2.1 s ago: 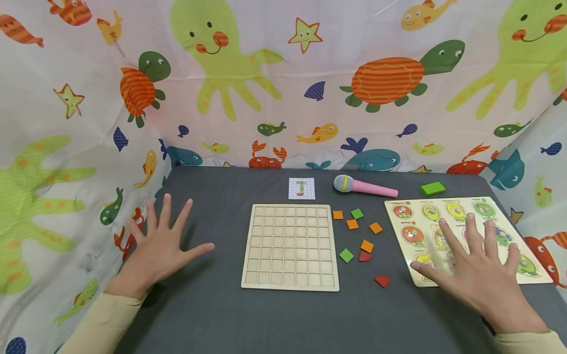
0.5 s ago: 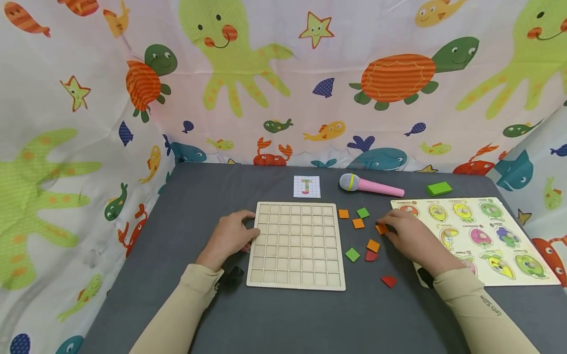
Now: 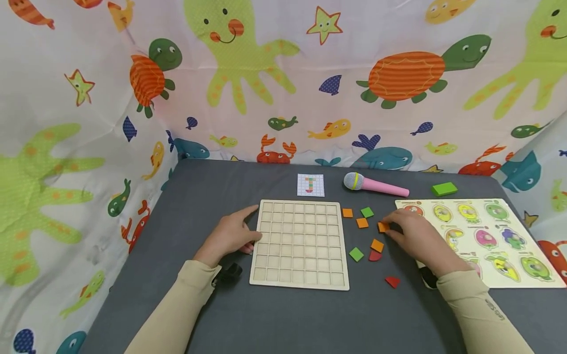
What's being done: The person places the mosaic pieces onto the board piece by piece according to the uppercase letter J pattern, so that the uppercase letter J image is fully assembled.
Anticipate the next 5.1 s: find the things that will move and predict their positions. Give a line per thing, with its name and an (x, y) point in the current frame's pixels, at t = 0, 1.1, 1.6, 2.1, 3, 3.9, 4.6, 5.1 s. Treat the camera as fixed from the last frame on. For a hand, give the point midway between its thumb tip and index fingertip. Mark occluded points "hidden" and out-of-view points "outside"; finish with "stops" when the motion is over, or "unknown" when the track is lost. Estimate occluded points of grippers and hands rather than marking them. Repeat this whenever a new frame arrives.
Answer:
orange square tile: (383, 227) (291, 215) stops
right hand: (382, 228) (292, 214) (290, 216) (290, 217) (295, 215) (380, 243) stops

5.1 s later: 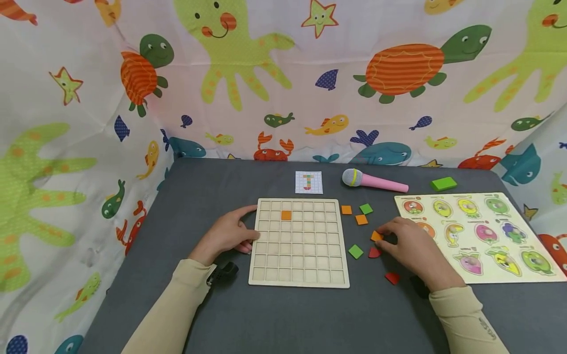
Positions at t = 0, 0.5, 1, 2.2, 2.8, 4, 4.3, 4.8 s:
orange square tile: (377, 236) (353, 224) (314, 215) (308, 215) stops
right hand: (376, 238) (353, 226) (316, 214) (310, 215) (310, 215) (369, 206) stops

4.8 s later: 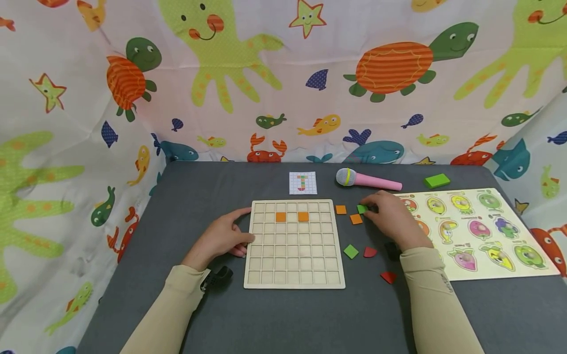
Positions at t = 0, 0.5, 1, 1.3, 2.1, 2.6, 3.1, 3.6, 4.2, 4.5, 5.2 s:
green square tile: (361, 208) (359, 206) (329, 214) (306, 213) (292, 216) stops
right hand: (363, 207) (360, 206) (330, 213) (309, 214) (294, 216) (293, 216) (293, 216) (295, 216) (344, 213) (355, 214) (357, 218)

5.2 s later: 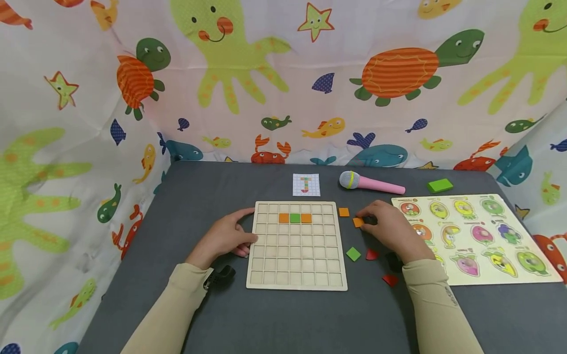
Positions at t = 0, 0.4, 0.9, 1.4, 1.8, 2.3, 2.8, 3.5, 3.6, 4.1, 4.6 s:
orange square tile: (358, 222) (358, 223) (353, 222) (322, 223) (301, 225) (295, 227) stops
right hand: (359, 220) (359, 221) (355, 220) (326, 222) (304, 225) (300, 227) (298, 227) (298, 229) (298, 229) (299, 228) (327, 227)

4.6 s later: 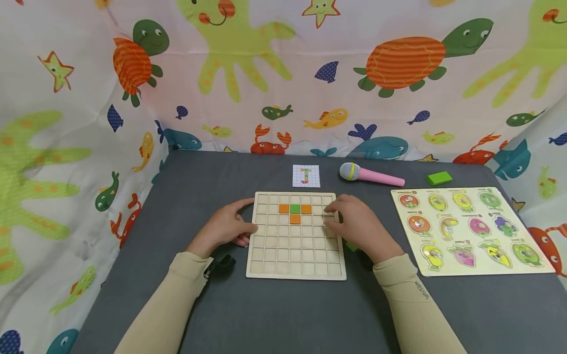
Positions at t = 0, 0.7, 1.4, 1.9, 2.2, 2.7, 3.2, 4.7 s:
green square tile: (351, 247) (352, 244) (352, 238) (321, 230) (305, 226) (295, 230) stops
right hand: (327, 218) (355, 244) (355, 240) (327, 231) (310, 228) (300, 230) (300, 230) (328, 210)

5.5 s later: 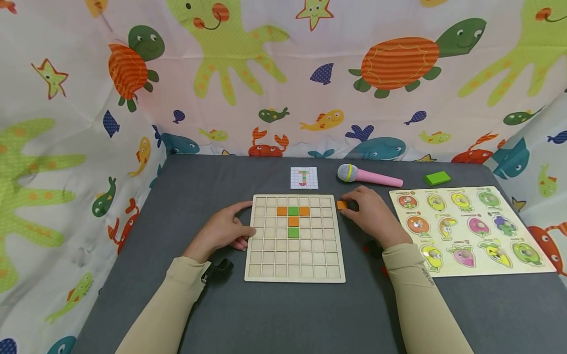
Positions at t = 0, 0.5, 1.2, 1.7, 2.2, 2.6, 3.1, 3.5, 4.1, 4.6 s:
orange square tile: (341, 205) (341, 206) (343, 211) (310, 237) (296, 244) stops
right hand: (343, 204) (344, 207) (348, 212) (317, 237) (300, 245) (299, 244) (299, 245) (332, 243) (377, 266) (392, 275)

